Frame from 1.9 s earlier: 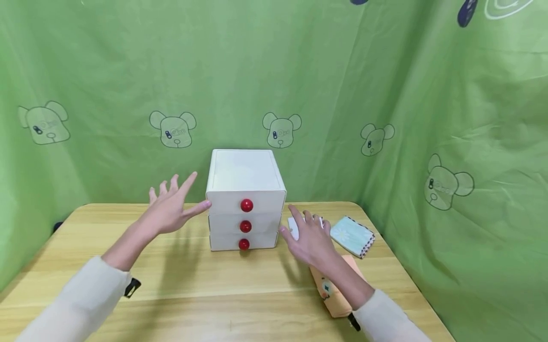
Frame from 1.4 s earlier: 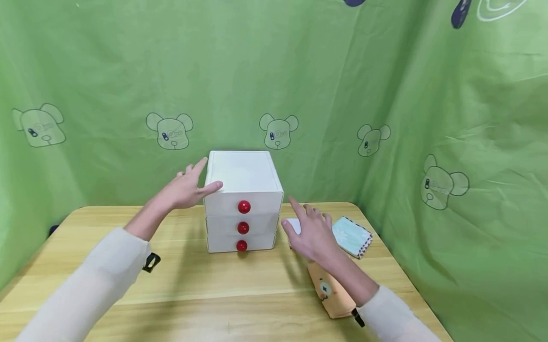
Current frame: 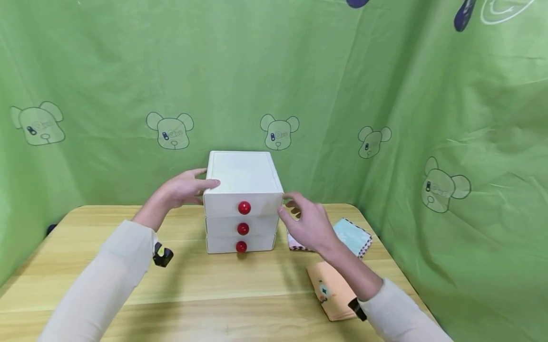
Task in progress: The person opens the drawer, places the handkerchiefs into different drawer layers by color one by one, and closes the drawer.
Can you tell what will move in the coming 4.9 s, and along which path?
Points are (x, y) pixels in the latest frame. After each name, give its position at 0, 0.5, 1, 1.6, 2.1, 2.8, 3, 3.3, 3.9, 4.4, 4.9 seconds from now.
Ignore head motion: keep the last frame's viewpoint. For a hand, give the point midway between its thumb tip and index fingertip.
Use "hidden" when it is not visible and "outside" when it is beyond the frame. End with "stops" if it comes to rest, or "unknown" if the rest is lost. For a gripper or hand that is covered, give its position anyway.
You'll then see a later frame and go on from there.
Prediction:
white drawer with red knob: (244, 204) (244, 204) (244, 204) (244, 204) (244, 205) (244, 205) (243, 205) (243, 205) (243, 206) (244, 214) (245, 228)
right hand: (294, 202) (281, 213) (267, 214) (259, 209) (257, 206) (255, 205) (255, 206) (255, 205) (255, 207) (255, 217) (256, 233)

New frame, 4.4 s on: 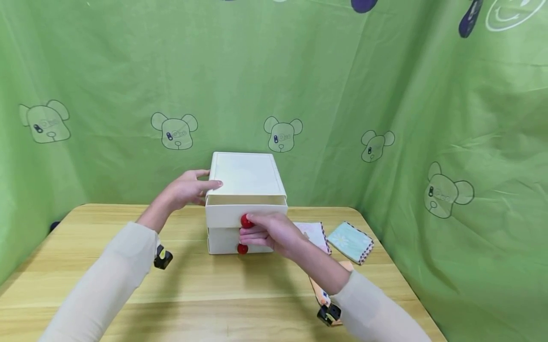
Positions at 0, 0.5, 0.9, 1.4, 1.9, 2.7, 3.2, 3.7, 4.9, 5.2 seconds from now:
white drawer with red knob: (247, 216) (247, 229) (248, 242) (248, 255) (248, 264) stops
right hand: (258, 219) (258, 234) (258, 248) (260, 262) (260, 271) (262, 277) (284, 272) (307, 221) (358, 234) (360, 249)

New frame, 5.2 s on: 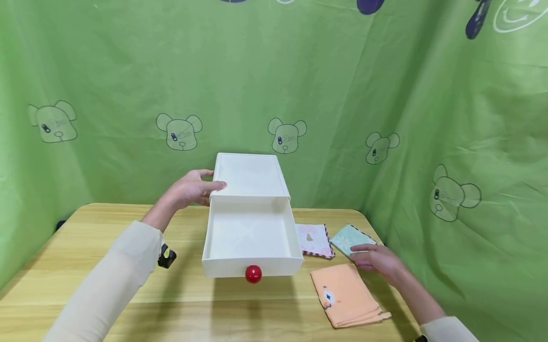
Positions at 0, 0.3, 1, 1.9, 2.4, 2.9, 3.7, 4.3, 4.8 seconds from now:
orange bear handkerchief: (346, 295) (346, 295) (345, 295) (343, 294) (342, 287) (342, 285) (336, 267) (332, 237) (333, 213)
right hand: (363, 252) (363, 259) (364, 270) (365, 270) (362, 265) (359, 255) (354, 239) (355, 211) (357, 191)

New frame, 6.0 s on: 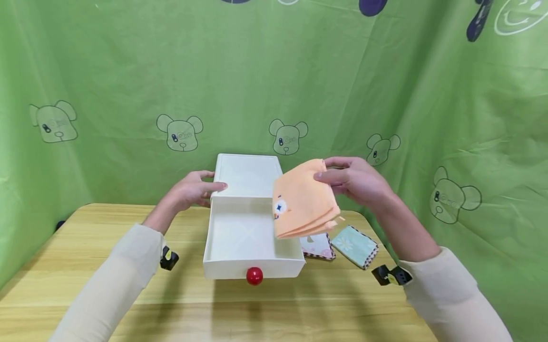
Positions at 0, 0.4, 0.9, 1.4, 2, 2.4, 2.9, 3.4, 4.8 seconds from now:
orange bear handkerchief: (304, 199) (278, 210) (263, 217) (255, 222) (250, 229) (251, 229) (252, 230) stops
right hand: (327, 174) (302, 182) (286, 189) (279, 198) (276, 206) (278, 209) (281, 210) (288, 203) (282, 217)

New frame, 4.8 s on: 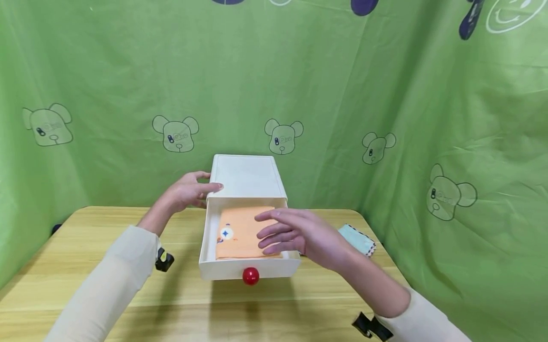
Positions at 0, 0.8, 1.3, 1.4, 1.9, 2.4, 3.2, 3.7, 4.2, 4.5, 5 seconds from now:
white drawer with red knob: (250, 269) (250, 269) (250, 270) (250, 270) (250, 269) (252, 258) (249, 227) (248, 216) (248, 210) stops
right hand: (277, 216) (275, 279) (265, 290) (263, 287) (260, 281) (261, 267) (259, 231) (258, 218) (258, 213) stops

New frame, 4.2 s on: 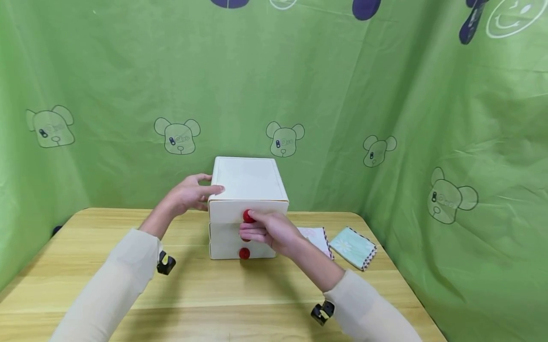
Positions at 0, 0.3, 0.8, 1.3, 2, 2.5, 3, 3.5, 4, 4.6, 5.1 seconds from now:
white drawer with red knob: (238, 233) (238, 233) (238, 233) (238, 233) (246, 233) (246, 233) (246, 241) (247, 260) (248, 281) (249, 294) (249, 293)
right hand: (260, 215) (260, 213) (260, 213) (263, 236) (257, 233) (257, 234) (257, 244) (257, 262) (258, 285) (258, 300) (269, 301)

